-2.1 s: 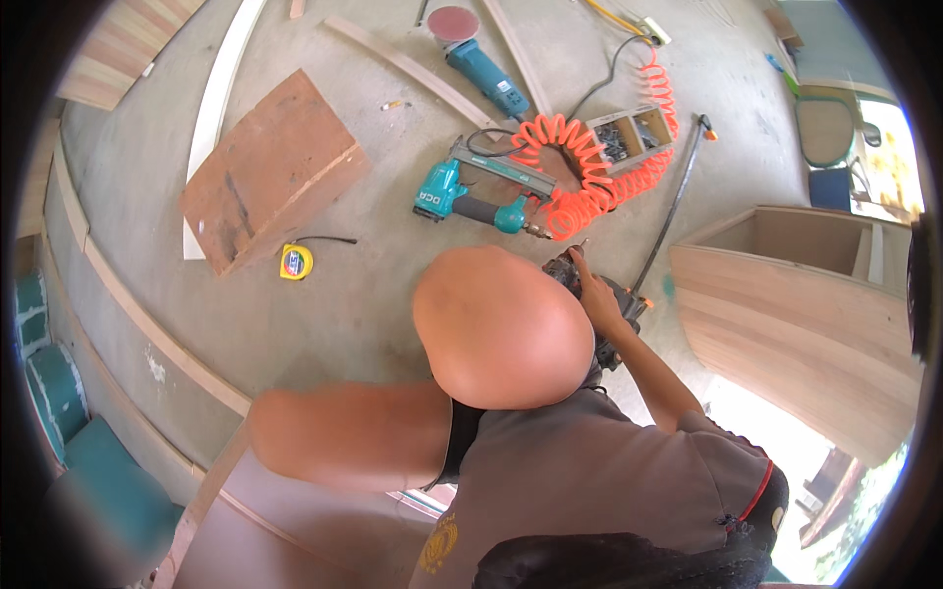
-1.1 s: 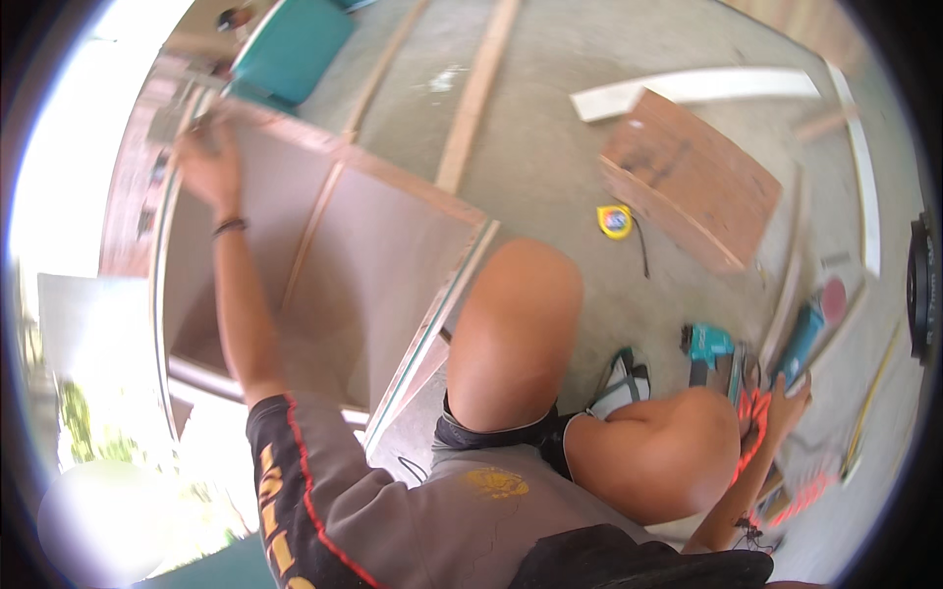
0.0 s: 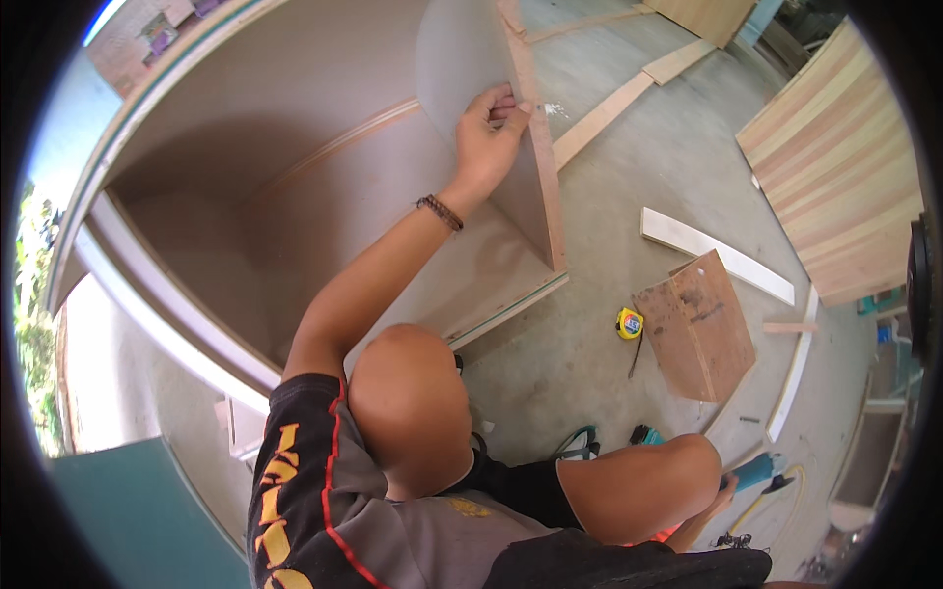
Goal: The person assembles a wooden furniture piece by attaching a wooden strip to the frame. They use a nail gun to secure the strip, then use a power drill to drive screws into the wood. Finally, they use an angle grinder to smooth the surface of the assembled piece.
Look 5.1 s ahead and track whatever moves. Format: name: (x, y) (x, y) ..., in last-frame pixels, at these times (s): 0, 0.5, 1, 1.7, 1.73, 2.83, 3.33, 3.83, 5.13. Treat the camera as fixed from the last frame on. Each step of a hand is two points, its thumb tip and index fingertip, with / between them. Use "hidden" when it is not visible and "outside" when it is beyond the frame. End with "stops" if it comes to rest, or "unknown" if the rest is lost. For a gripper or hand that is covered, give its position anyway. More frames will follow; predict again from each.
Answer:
teal angle grinder: (748, 474) (862, 383) (656, 180) (437, 193) (426, 186) (457, 228) (457, 204) (491, 195) (497, 192)
left hand: (525, 106)/(511, 94) (545, 154)/(530, 108) (526, 205)/(541, 182) (436, 212)/(441, 192) (415, 200)/(427, 182) (458, 355)/(471, 334) (445, 238)/(466, 262) (488, 223)/(487, 235) (495, 218)/(490, 237)
right hand: (731, 471)/(725, 473) (811, 405)/(847, 384) (603, 288)/(645, 242) (421, 240)/(458, 203) (407, 228)/(444, 191) (422, 236)/(444, 229) (439, 228)/(479, 210) (470, 217)/(517, 200) (472, 208)/(521, 194)

